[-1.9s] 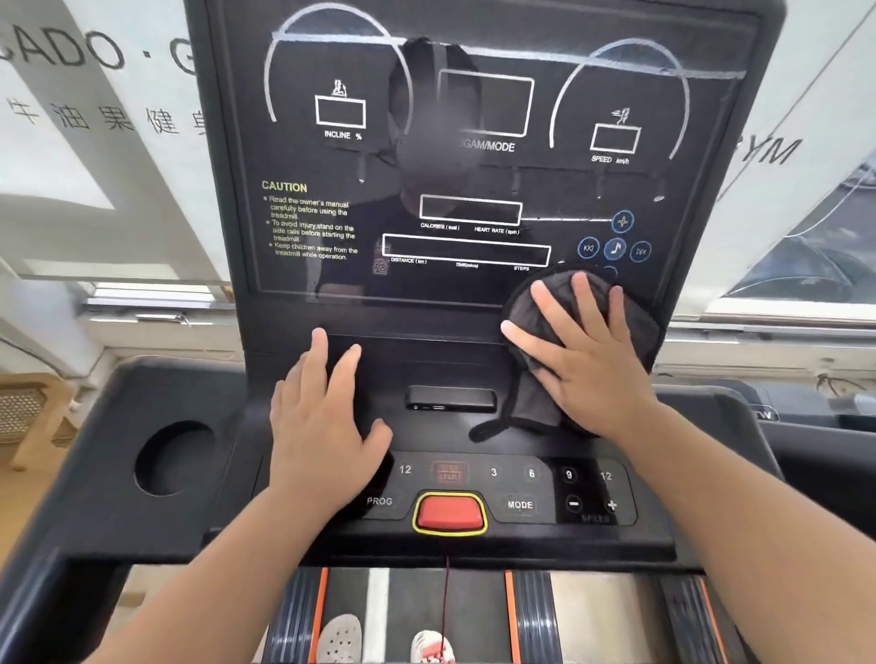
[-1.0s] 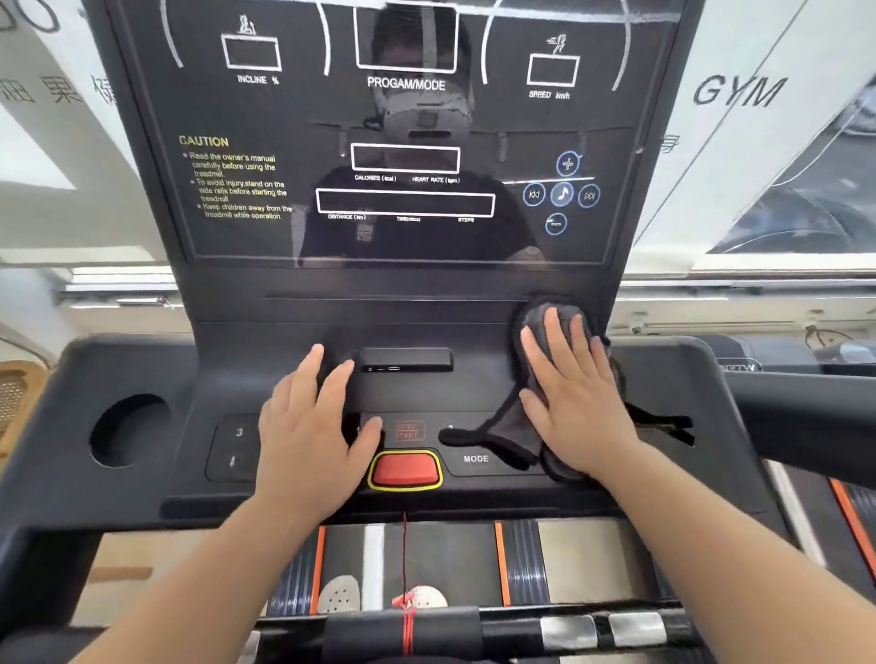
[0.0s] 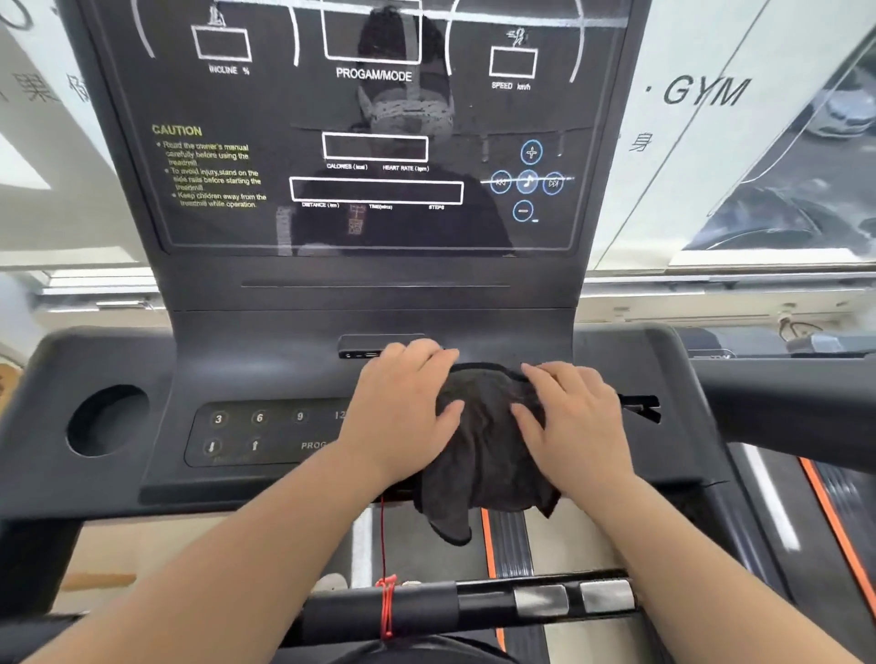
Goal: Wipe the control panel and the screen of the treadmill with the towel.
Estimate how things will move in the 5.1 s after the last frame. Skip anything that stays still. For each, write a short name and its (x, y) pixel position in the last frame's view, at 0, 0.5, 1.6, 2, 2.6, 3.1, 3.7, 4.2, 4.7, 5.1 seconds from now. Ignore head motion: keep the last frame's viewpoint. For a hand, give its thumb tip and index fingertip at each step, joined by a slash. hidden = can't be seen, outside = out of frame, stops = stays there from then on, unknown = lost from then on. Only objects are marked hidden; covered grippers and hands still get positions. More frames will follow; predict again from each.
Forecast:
yellow and dark gray towel: (483, 441) (507, 439) (507, 441) (504, 441) (514, 409) (484, 428) (484, 435) (524, 428) (575, 448) (470, 462)
left hand: (458, 404)/(447, 357) (451, 362)/(456, 357) (449, 373)/(438, 361) (426, 370)/(424, 372) (415, 393)/(408, 372) (342, 421)/(321, 401) (337, 415)/(319, 398) (330, 415)/(319, 398) (312, 421)/(304, 400) (239, 423)/(231, 403)
right hand: (518, 406)/(529, 376) (536, 355)/(554, 358) (554, 364)/(565, 377) (564, 366)/(552, 355) (489, 373)/(555, 329) (426, 409)/(451, 337) (402, 430)/(429, 360) (449, 386)/(503, 336) (510, 415)/(550, 369) (397, 495)/(407, 419)

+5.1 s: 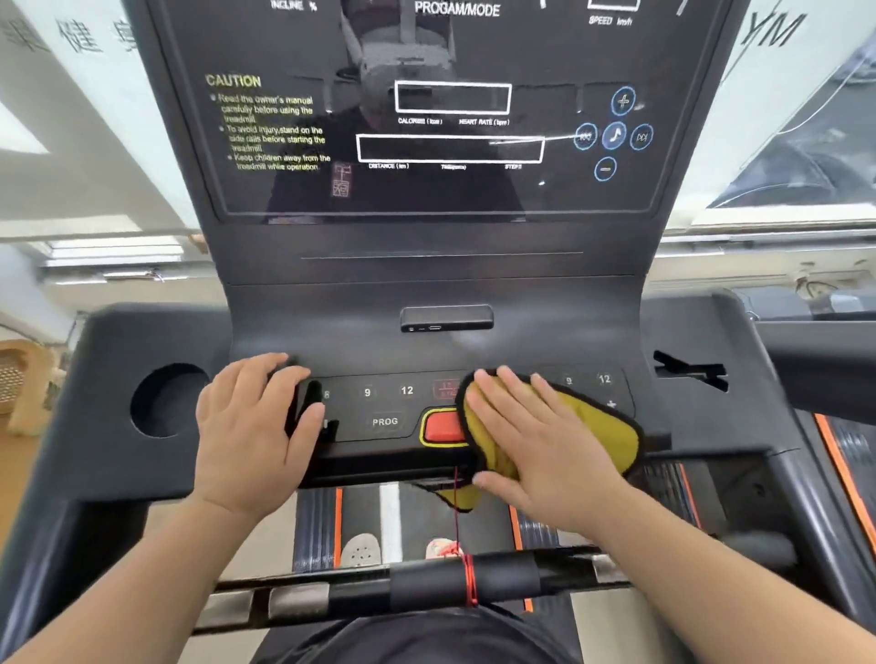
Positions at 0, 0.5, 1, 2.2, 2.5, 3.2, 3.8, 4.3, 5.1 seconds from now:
yellow and dark gray towel: (545, 435) (467, 431) (339, 428) (294, 426) (378, 401) (320, 428) (286, 332) (259, 200) (280, 149)
left hand: (312, 402)/(296, 380) (219, 400)/(217, 378) (169, 372)/(168, 346) (146, 361)/(165, 347) (159, 370)/(169, 347) (144, 360)/(170, 352) (103, 323)/(147, 308) (79, 123)/(138, 97) (46, 141)/(144, 128)
right hand: (473, 470)/(473, 392) (377, 433)/(417, 359) (282, 423)/(313, 349) (220, 431)/(226, 371) (303, 371)/(353, 313) (251, 493)/(287, 381) (223, 331)/(218, 247) (196, 221)/(169, 104) (238, 207)/(169, 97)

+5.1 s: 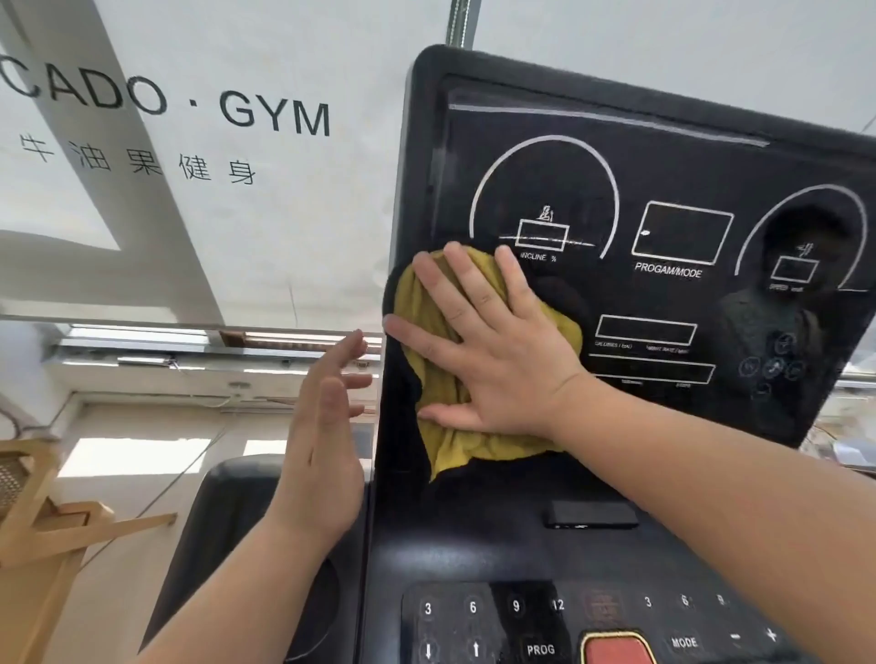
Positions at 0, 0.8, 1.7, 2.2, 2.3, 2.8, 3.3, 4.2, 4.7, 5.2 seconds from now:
yellow and dark gray towel: (482, 359) (526, 285) (596, 245) (567, 399) (570, 396) (661, 231) (605, 403) (650, 375) (687, 248) (805, 291)
left hand: (324, 375)/(359, 329) (373, 349)/(385, 299) (444, 373)/(385, 314) (502, 384)/(410, 321) (505, 386)/(415, 322) (542, 416)/(487, 353) (529, 434)/(483, 380) (558, 421)/(523, 377) (555, 409)/(520, 357) (560, 407)/(521, 356)
right hand: (420, 401)/(390, 306) (450, 322)/(435, 207) (503, 292)/(508, 149) (505, 437)/(491, 355) (508, 436)/(491, 359) (580, 233)/(596, 120) (557, 419)/(532, 365) (596, 384)/(590, 312) (617, 219)/(650, 128) (773, 243)/(827, 172)

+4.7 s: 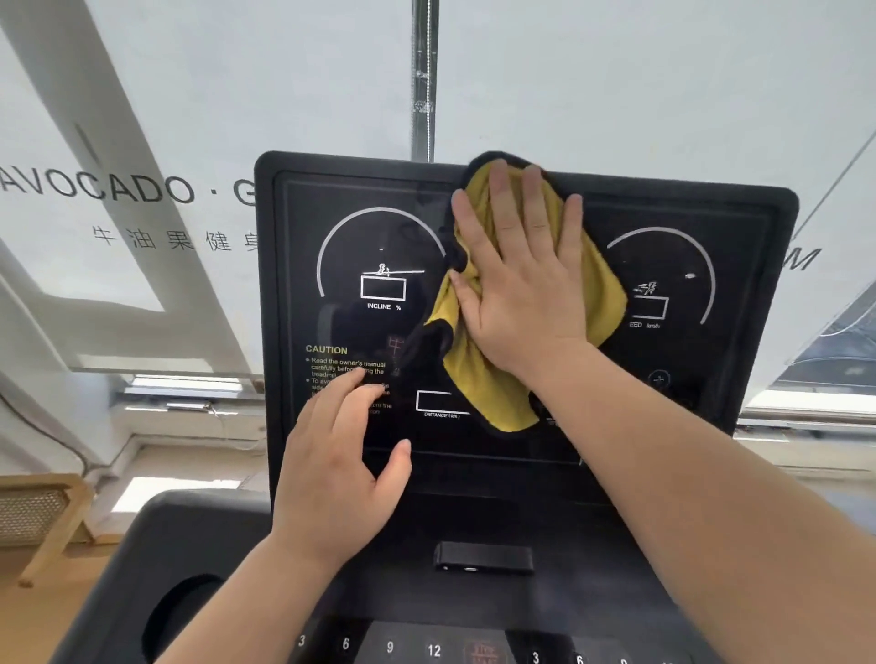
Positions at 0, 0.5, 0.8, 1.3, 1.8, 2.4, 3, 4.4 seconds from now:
yellow and dark gray towel: (524, 290) (661, 326) (543, 286) (672, 300) (548, 332) (662, 394) (664, 464) (603, 411)
left hand: (399, 442)/(377, 394) (410, 441)/(383, 393) (408, 447)/(381, 394) (478, 450)/(458, 396) (465, 458)/(440, 403) (458, 486)/(441, 441) (447, 539)/(438, 488) (432, 454)/(408, 387)
right hand: (455, 269)/(466, 192) (622, 281)/(659, 213) (488, 246)/(524, 175) (619, 265)/(643, 195) (480, 304)/(499, 232) (605, 350)/(658, 294) (595, 448)/(623, 389) (518, 425)/(552, 338)

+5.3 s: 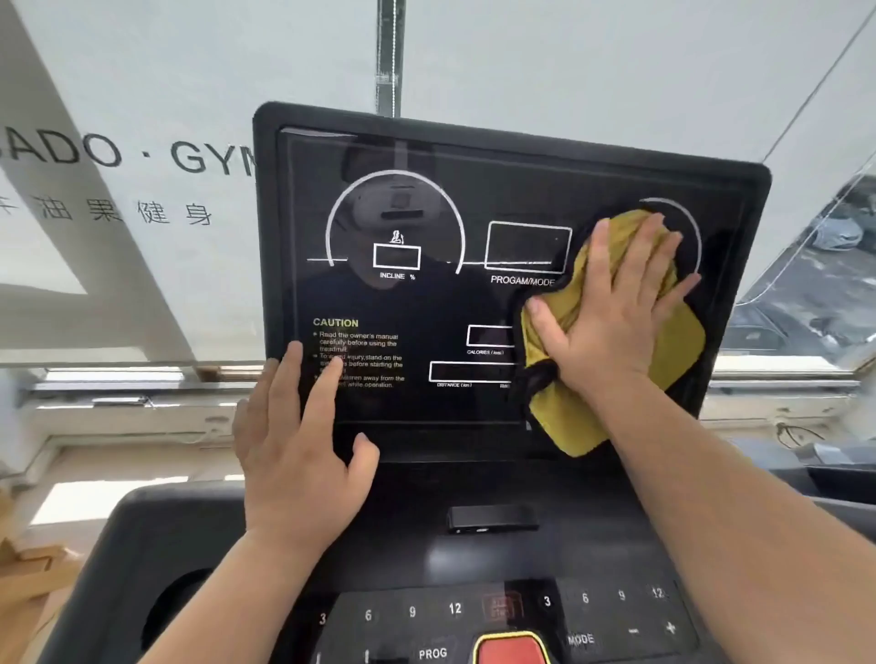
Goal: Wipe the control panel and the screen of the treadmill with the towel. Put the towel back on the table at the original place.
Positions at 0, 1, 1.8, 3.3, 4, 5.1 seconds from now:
yellow and dark gray towel: (612, 331) (398, 287) (327, 649) outside outside hidden
left hand: (356, 438)/(331, 366) (250, 455)/(248, 403) (227, 642)/(233, 601) outside outside unknown
right hand: (530, 297)/(605, 224) (303, 261)/(368, 170) outside/(233, 604) outside unknown

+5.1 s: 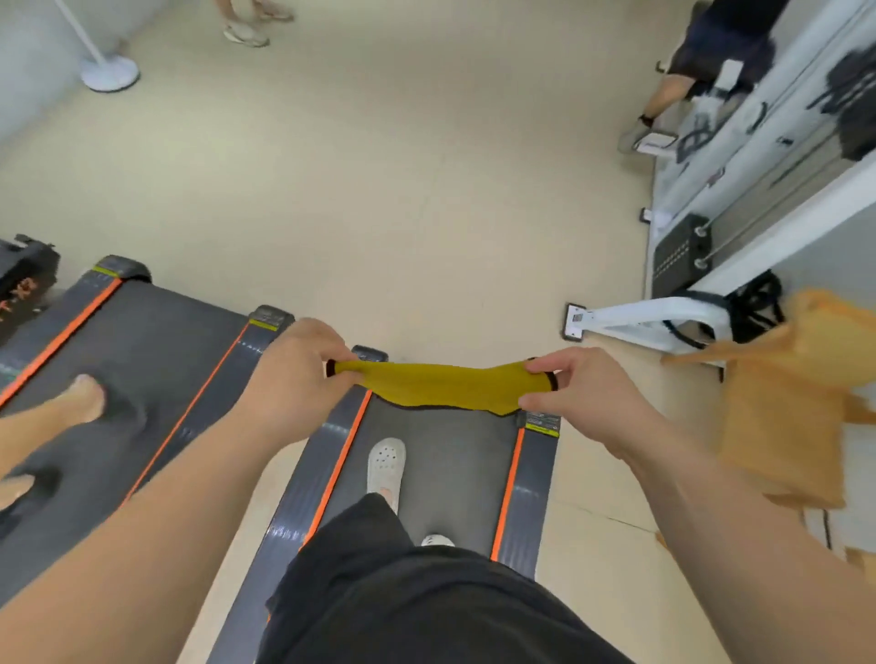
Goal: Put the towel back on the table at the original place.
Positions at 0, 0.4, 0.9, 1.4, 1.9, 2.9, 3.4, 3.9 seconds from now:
yellow and dark gray towel: (443, 385) (498, 278) (615, 199) (641, 204) (665, 210) (870, 387) outside outside
left hand: (355, 373)/(359, 375) (430, 241)/(437, 243) (552, 155)/(553, 157) (634, 179)/(636, 180) (676, 207)/(680, 209) outside outside outside
right hand: (516, 400)/(522, 367) (584, 309)/(585, 312) (682, 218)/(687, 222) (666, 208)/(666, 216) (684, 215)/(673, 210) outside outside outside

